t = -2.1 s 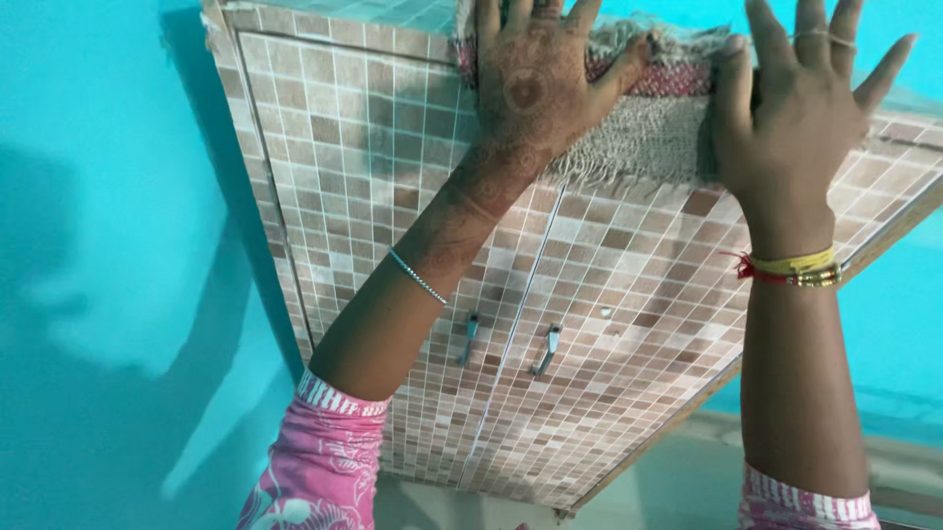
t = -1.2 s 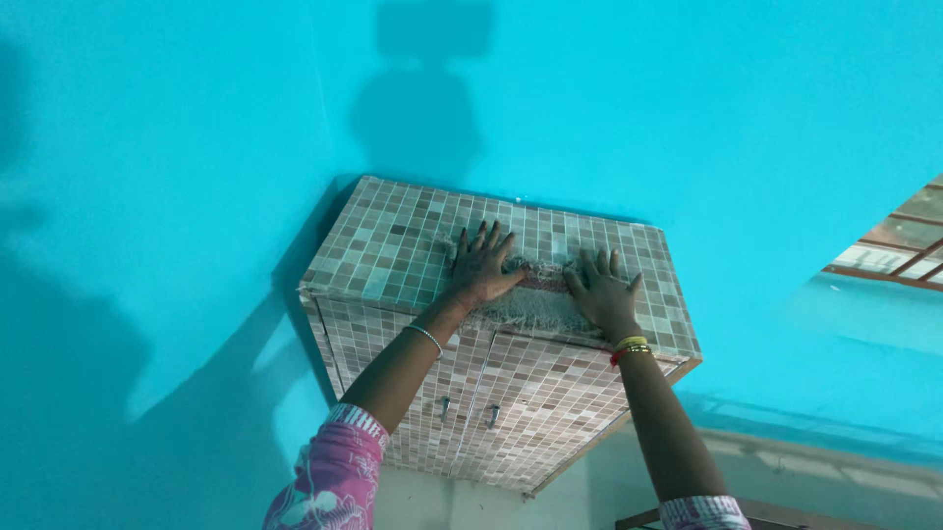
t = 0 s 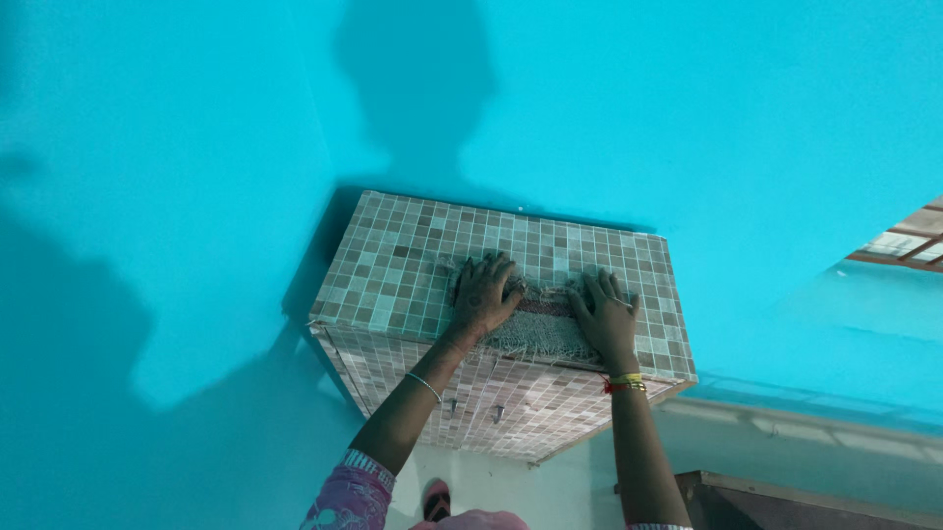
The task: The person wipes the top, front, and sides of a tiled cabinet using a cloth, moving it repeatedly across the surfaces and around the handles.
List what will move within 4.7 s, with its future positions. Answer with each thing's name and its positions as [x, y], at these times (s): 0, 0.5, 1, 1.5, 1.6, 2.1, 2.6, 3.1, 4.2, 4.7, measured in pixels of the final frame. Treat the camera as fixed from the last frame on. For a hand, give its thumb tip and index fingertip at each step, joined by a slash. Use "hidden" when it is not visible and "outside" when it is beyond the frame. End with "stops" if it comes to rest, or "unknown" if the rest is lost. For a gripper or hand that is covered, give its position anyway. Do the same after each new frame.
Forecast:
gray fringed cloth with red stripe: [542, 319] [536, 314] [531, 312] [473, 292] [449, 291] [437, 242] [564, 238] [604, 259] [611, 307] [634, 294]
left hand: [522, 291]/[511, 262] [504, 281]/[504, 257] [504, 300]/[495, 268] [466, 305]/[442, 262] [443, 302]/[415, 262] [439, 259]/[413, 221] [559, 252]/[542, 211] [600, 282]/[590, 237] [614, 337]/[600, 287] [651, 321]/[622, 279]
right hand: [572, 296]/[588, 275] [592, 285]/[592, 273] [598, 303]/[599, 287] [472, 300]/[487, 258] [449, 299]/[461, 257] [443, 253]/[450, 220] [564, 240]/[581, 212] [610, 265]/[632, 241] [620, 307]/[640, 277] [648, 292]/[652, 261]

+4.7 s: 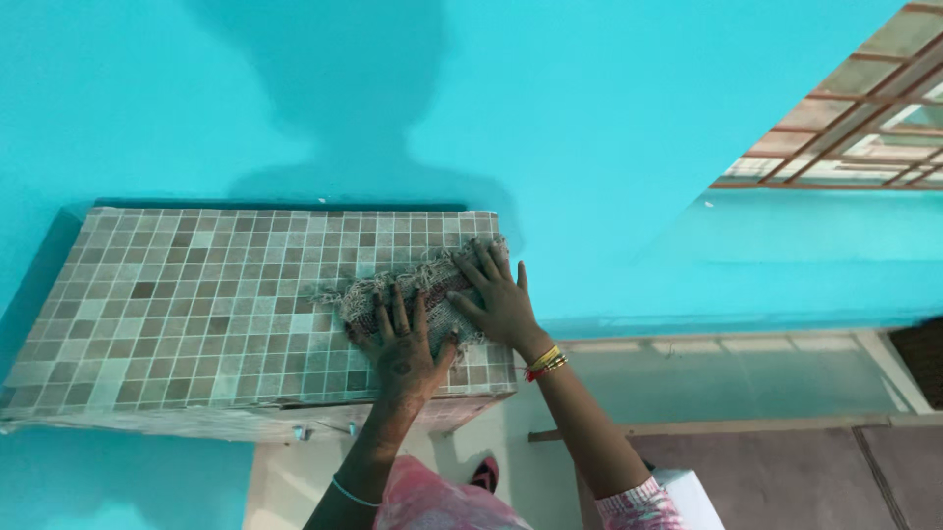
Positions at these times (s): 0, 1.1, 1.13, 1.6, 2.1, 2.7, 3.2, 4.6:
gray fringed cloth with red stripe: [436, 305] [448, 283] [447, 280] [449, 276] [465, 280] [468, 278] [438, 283] [474, 290]
left hand: [455, 336]/[418, 290] [479, 318]/[434, 282] [479, 315]/[434, 278] [487, 307]/[436, 272] [499, 297]/[444, 286] [505, 285]/[452, 290] [483, 284]/[426, 291] [509, 289]/[467, 311]
right hand: [452, 299]/[459, 258] [456, 277]/[442, 238] [455, 275]/[440, 236] [453, 266]/[436, 231] [474, 269]/[450, 240] [466, 267]/[431, 244] [436, 271]/[398, 250] [465, 281]/[424, 264]

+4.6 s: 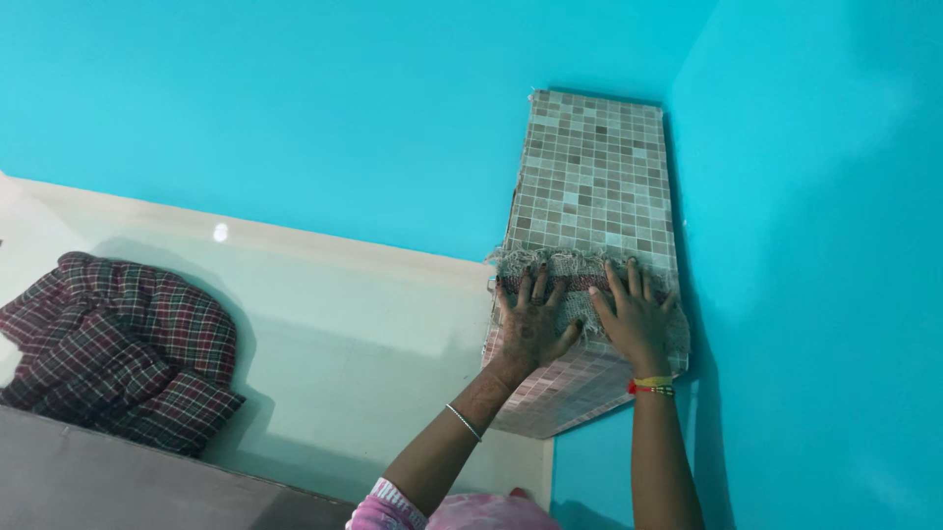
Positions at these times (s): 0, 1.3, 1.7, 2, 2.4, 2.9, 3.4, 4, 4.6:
gray fringed cloth with red stripe: [581, 300] [586, 319] [580, 339] [586, 344] [578, 333] [581, 346] [570, 350] [572, 371] [571, 368]
left hand: [579, 327]/[559, 281] [576, 343]/[558, 304] [571, 371]/[552, 328] [570, 341]/[542, 300] [564, 338]/[547, 303] [567, 352]/[553, 320] [558, 360]/[546, 329] [553, 379]/[552, 355] [562, 370]/[534, 341]
right hand: [591, 296]/[608, 265] [593, 313]/[608, 279] [594, 335]/[607, 306] [612, 330]/[618, 304] [593, 328]/[602, 303] [601, 341]/[605, 317] [584, 367]/[608, 344] [588, 378]/[625, 362] [580, 365]/[602, 351]

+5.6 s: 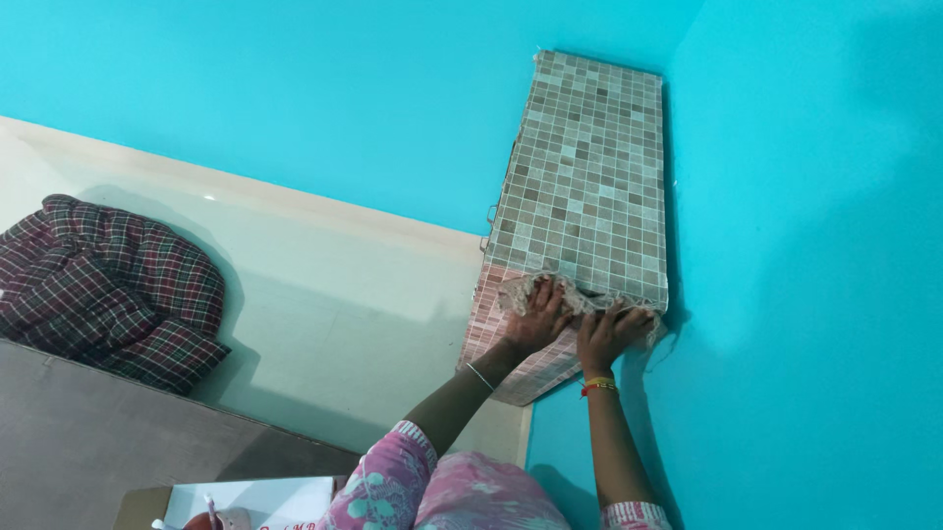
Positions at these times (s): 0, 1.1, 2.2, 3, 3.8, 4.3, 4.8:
gray fringed cloth with red stripe: [579, 306] [585, 283] [579, 278] [556, 306] [542, 334] [567, 293] [562, 305]
left hand: [566, 314]/[556, 285] [574, 293]/[569, 257] [574, 282]/[560, 247] [541, 315]/[534, 292] [528, 344]/[524, 323] unknown
right hand: [589, 307]/[620, 290] [601, 284]/[609, 262] [601, 269]/[606, 248] [579, 311]/[604, 298] [563, 331]/[584, 322] [593, 289]/[612, 282] [591, 296]/[615, 286]

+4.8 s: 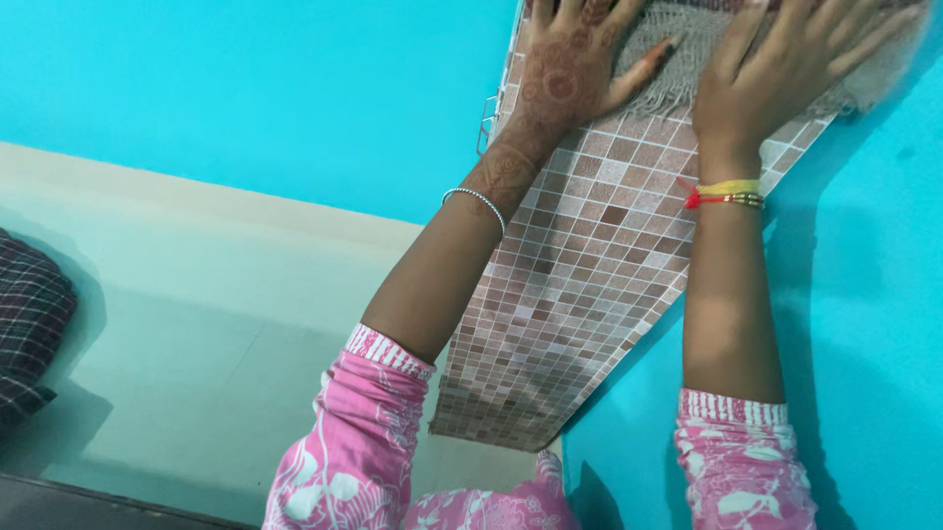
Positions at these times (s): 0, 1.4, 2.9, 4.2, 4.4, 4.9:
gray fringed cloth with red stripe: [693, 44] [634, 117] [658, 81] [565, 289] [551, 306] [605, 197]
left hand: [665, 48]/outside [606, 148]/[600, 83] [643, 94]/[623, 34] [541, 305]/[542, 268] [530, 322]/[533, 288] [578, 228]/[575, 179]
right hand: [756, 3]/outside [678, 107]/[731, 56] [705, 64]/[762, 27] [583, 287]/[627, 271] [567, 308]/[609, 295] [632, 196]/[688, 158]

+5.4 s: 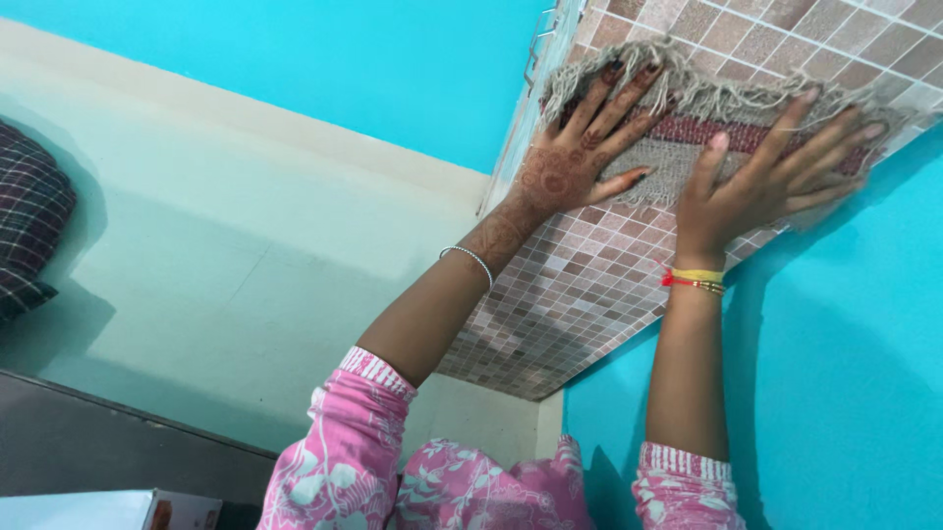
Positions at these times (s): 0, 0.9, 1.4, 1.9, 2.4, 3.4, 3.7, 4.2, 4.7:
gray fringed cloth with red stripe: [693, 138] [727, 97] [753, 69] [782, 38] [725, 105] [593, 259] [569, 289] [546, 311] [604, 251]
left hand: [649, 172]/[659, 109] [680, 144]/[705, 59] unknown
right hand: [729, 137]/[808, 95] [768, 107]/[863, 60] unknown

